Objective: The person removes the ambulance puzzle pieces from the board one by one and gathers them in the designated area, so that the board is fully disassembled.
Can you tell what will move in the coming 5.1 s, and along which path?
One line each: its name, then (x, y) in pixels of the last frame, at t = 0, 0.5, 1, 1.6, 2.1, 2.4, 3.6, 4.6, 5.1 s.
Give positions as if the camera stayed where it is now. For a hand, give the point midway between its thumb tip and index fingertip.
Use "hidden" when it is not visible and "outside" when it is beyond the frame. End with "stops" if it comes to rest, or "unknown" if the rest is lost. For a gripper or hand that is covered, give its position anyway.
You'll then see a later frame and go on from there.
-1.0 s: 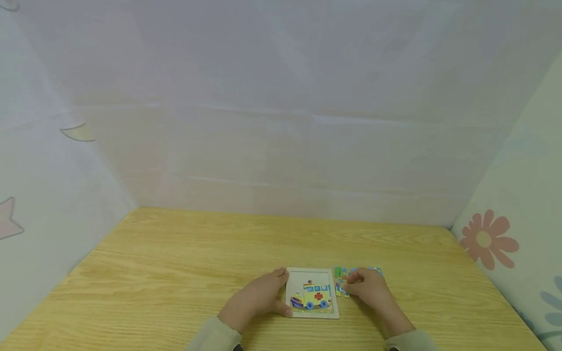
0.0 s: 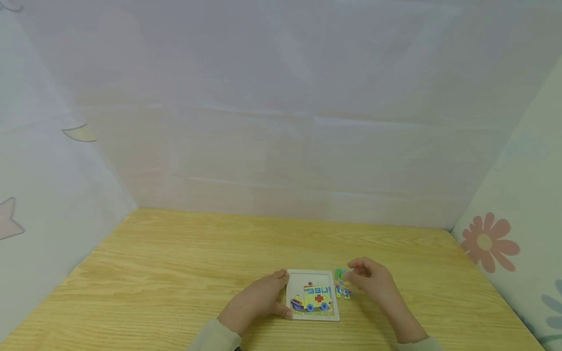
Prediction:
puzzle piece with red siren and window: (311, 292) (311, 292) (311, 292) (311, 292) (310, 290) (309, 290) (311, 289) (317, 283) (332, 280)
right hand: (339, 271) (328, 267) (311, 272) (301, 287) (301, 293) (302, 295) (303, 292) (312, 275) (326, 273)

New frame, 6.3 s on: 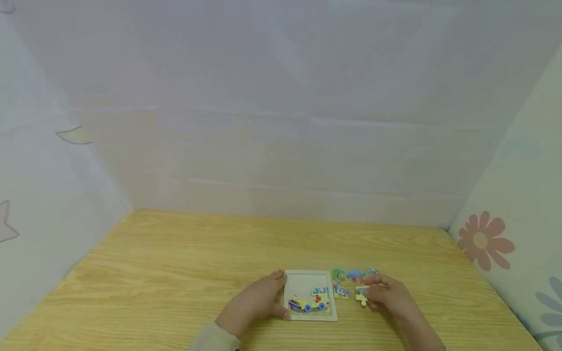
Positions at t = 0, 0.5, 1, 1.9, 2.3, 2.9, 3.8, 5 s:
right hand: (356, 288) (354, 289) (355, 291) (353, 275) (339, 272) (319, 281) (309, 294) (313, 295)

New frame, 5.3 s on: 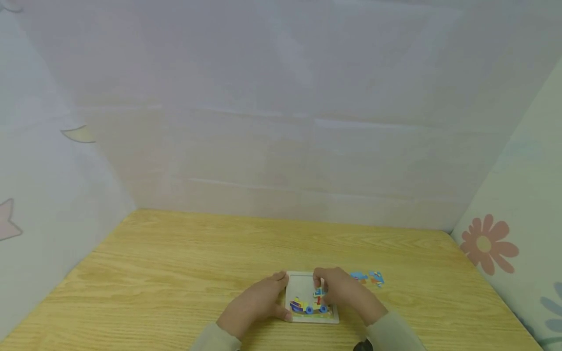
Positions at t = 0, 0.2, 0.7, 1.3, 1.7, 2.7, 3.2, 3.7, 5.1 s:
puzzle piece with windows and red cross: (321, 294) (322, 294) (326, 291) (341, 288) (350, 286) (379, 295) stops
right hand: (313, 297) (312, 297) (318, 285) (334, 278) (344, 278) (372, 286) (373, 289) (375, 289) (352, 275)

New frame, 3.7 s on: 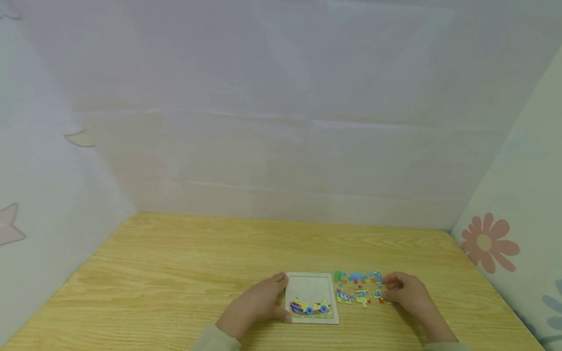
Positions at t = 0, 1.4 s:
right hand: (375, 289) (352, 275)

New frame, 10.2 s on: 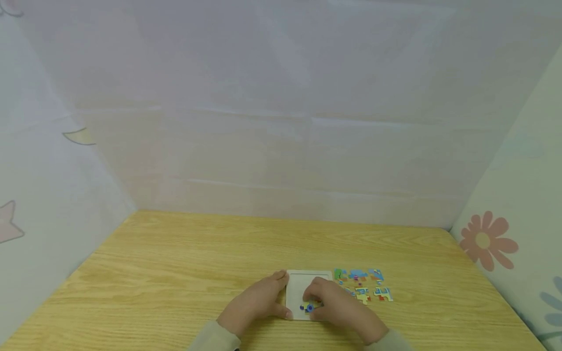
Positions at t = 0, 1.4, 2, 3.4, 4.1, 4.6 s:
puzzle piece with blue front wheel: (309, 307) (308, 307) (312, 301) (354, 305) (366, 312) (365, 312)
right hand: (299, 310) (303, 307) (306, 296) (348, 298) (361, 307) (361, 308)

